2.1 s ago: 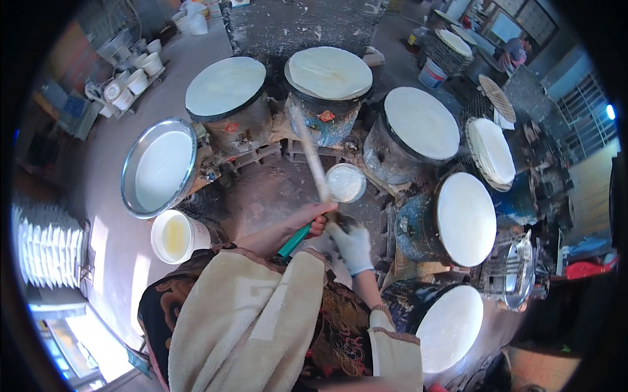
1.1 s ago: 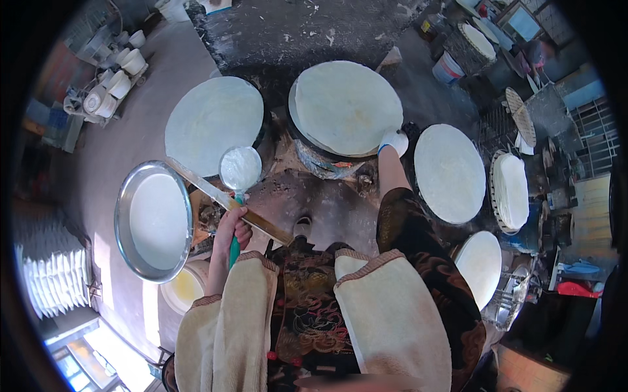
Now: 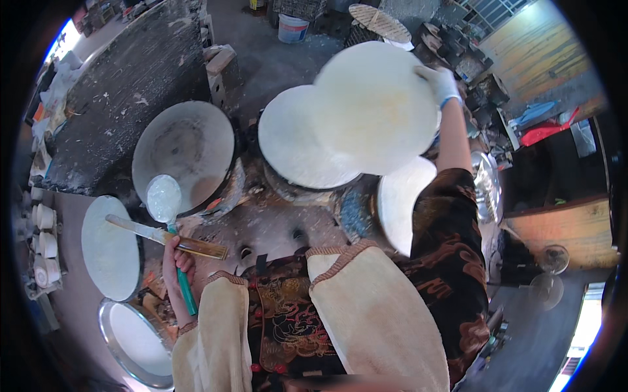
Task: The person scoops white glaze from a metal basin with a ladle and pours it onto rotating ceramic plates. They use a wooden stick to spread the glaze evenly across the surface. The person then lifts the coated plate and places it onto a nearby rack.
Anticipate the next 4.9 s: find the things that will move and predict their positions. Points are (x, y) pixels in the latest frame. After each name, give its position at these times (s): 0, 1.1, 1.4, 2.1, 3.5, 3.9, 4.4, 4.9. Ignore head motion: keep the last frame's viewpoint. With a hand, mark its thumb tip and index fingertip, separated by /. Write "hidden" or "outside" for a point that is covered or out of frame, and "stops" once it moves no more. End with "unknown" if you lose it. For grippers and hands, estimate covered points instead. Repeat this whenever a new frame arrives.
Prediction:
metal ladle with green handle: (172, 227) (208, 207) (191, 246) (161, 351) (121, 368) (122, 386) (105, 336) (104, 207)
long flat wooden spreader stick: (165, 237) (205, 215) (186, 255) (135, 326) (116, 342) (108, 310) (109, 261) (222, 165)
round thin white sheet: (375, 106) (405, 96) stops
left hand: (175, 237)/(174, 252) (214, 216)/(214, 233) (199, 247)/(202, 255) (160, 350)/(163, 346) (121, 369)/(123, 371) (126, 387)/(125, 381) (108, 340)/(110, 336) (103, 213)/(109, 214)
right hand: (417, 69)/(419, 74) (392, 109)/(394, 103) (295, 131)/(289, 129) (143, 311)/(144, 303) (119, 328)/(127, 326) (111, 294)/(119, 293) (128, 249)/(126, 243) (258, 199)/(259, 202)

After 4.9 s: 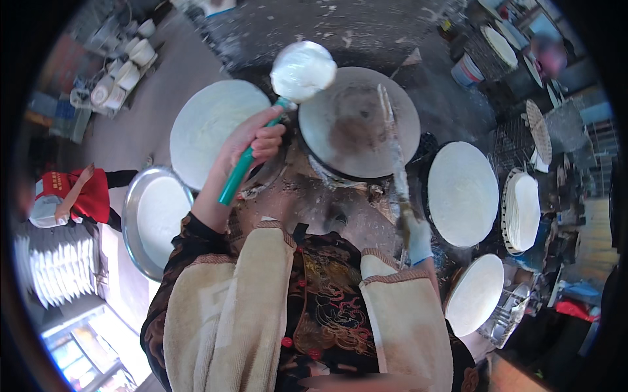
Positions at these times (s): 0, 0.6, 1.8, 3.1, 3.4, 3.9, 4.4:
metal ladle with green handle: (283, 104) (389, 109) (320, 86) (299, 154) (308, 170) (261, 129) (200, 176)
long flat wooden spreader stick: (397, 162) (413, 163) (363, 109) (367, 109) (349, 115) (352, 103) (342, 123)
left hand: (275, 109)/(283, 116) (392, 113)/(390, 115) (309, 103)/(317, 85) (294, 174)/(292, 154) (299, 191)/(301, 171) (277, 146)/(267, 134) (199, 183)/(205, 176)
right hand: (407, 213)/(401, 214) (411, 195)/(403, 201) (368, 152)/(365, 161) (388, 123)/(390, 130) (394, 126)/(390, 123) (399, 115)/(403, 119) (399, 120)/(402, 123)

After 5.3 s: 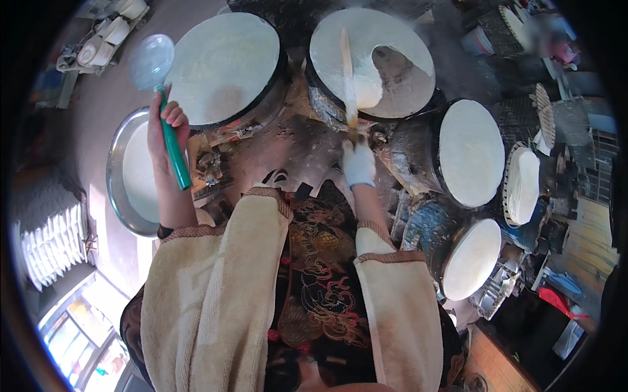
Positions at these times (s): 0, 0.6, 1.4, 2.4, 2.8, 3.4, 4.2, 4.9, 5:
metal ladle with green handle: (160, 91) (157, 87) (225, 49) (289, 65) (306, 80) (332, 50) (315, 40) (125, 161) (116, 167)
long flat wooden spreader stick: (349, 88) (382, 94) (372, 103) (420, 75) (408, 84) (402, 90) (379, 64) (377, 76) (340, 93)
left hand: (157, 96)/(168, 85) (156, 98)/(168, 82) (216, 62)/(237, 48) (281, 70)/(289, 71) (305, 84)/(311, 89) (334, 52)/(332, 57) (301, 45)/(318, 43) (136, 171)/(121, 166) (127, 169)/(118, 167)
right hand: (348, 142)/(356, 141) (384, 147)/(391, 148) (394, 157)/(398, 154) (399, 98)/(393, 96) (388, 121)/(384, 115) (403, 126)/(398, 120) (401, 110)/(395, 104) (375, 120)/(373, 120) (358, 126)/(357, 126)

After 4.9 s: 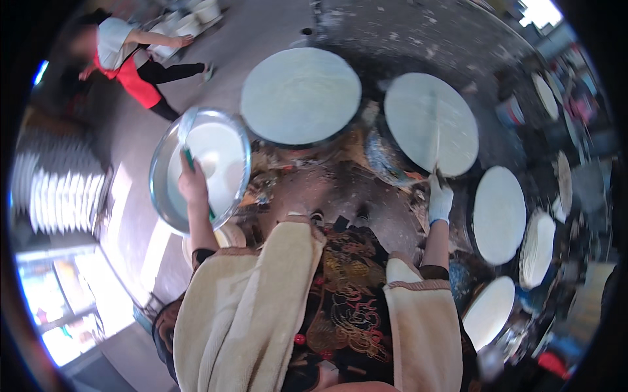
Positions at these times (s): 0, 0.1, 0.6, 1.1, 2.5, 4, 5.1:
metal ladle with green handle: (186, 149) (178, 150) (247, 194) (203, 284) (358, 150) (394, 215) (386, 208)
long flat wooden spreader stick: (436, 137) (404, 147) (206, 206) (208, 299) (346, 153) (383, 218) (374, 211)
left hand: (195, 162)/(181, 152) (190, 156)/(180, 150) (249, 207)/(253, 218) (215, 291)/(221, 299) (353, 156)/(338, 169) (391, 219)/(375, 231) (381, 217)/(369, 225)
right hand: (429, 175)/(426, 175) (415, 178)/(413, 178) (260, 220)/(257, 214) (251, 141)/(251, 138) (414, 296)/(408, 295) (471, 275)/(472, 278) (458, 293)/(460, 292)

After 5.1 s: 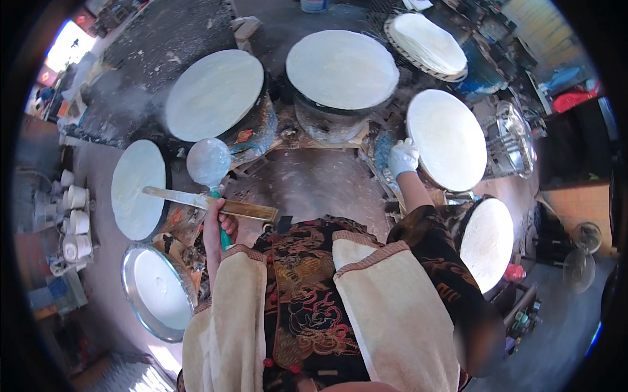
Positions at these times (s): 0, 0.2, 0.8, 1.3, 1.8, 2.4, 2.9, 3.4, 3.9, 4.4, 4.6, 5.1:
metal ladle with green handle: (214, 191) (213, 188) (227, 167) (212, 180) (210, 198) (202, 227) (203, 221) (188, 212) (175, 203) (193, 209) (199, 225) (187, 243)
long flat wooden spreader stick: (209, 203) (208, 200) (222, 179) (208, 193) (212, 213) (210, 245) (212, 240) (188, 227) (175, 216) (193, 221) (199, 238) (169, 262)
left hand: (220, 200)/(217, 214) (218, 197)/(216, 211) (229, 175)/(227, 189) (219, 188)/(217, 201) (212, 207)/(212, 225) (205, 241)/(214, 245) (207, 235)/(216, 238) (192, 221)/(196, 235) (181, 210)/(185, 223) (202, 211)/(207, 225) (208, 225)/(213, 235) (195, 238)/(199, 242)
right hand: (397, 154)/(399, 151) (405, 173)/(408, 171) (423, 181)/(422, 178) (423, 210)/(419, 213) (402, 195)/(398, 198) (403, 182)/(400, 177) (403, 183)/(400, 179) (386, 211)/(383, 212) (347, 139)/(343, 139) (322, 121)/(318, 120) (324, 128)/(320, 129) (222, 229)/(219, 231)

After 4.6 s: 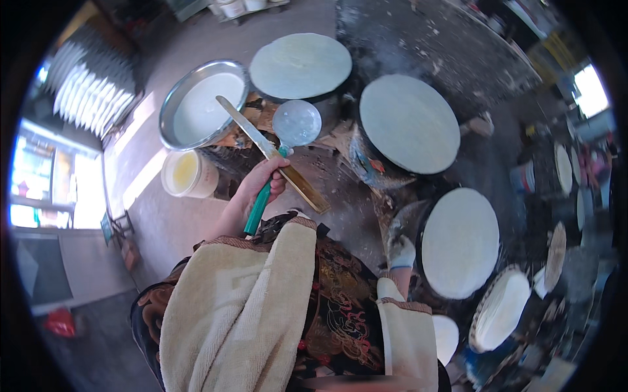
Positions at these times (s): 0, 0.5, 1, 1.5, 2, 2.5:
metal ladle with green handle: (284, 150) (262, 134) (206, 117) (206, 103) (212, 134) (207, 128)
long flat wooden spreader stick: (272, 154) (239, 118) (249, 83) (213, 81) (219, 124) (235, 126)
left hand: (286, 161)/(277, 168) (269, 143)/(266, 147) (208, 118)/(211, 117) (208, 105)/(211, 104) (216, 137)/(203, 135) (204, 144)/(200, 141)
right hand: (401, 237)/(400, 233) (285, 170)/(282, 166) (255, 129)/(255, 127) (217, 122)/(222, 129) (225, 133)/(227, 139) (239, 131)/(241, 137)

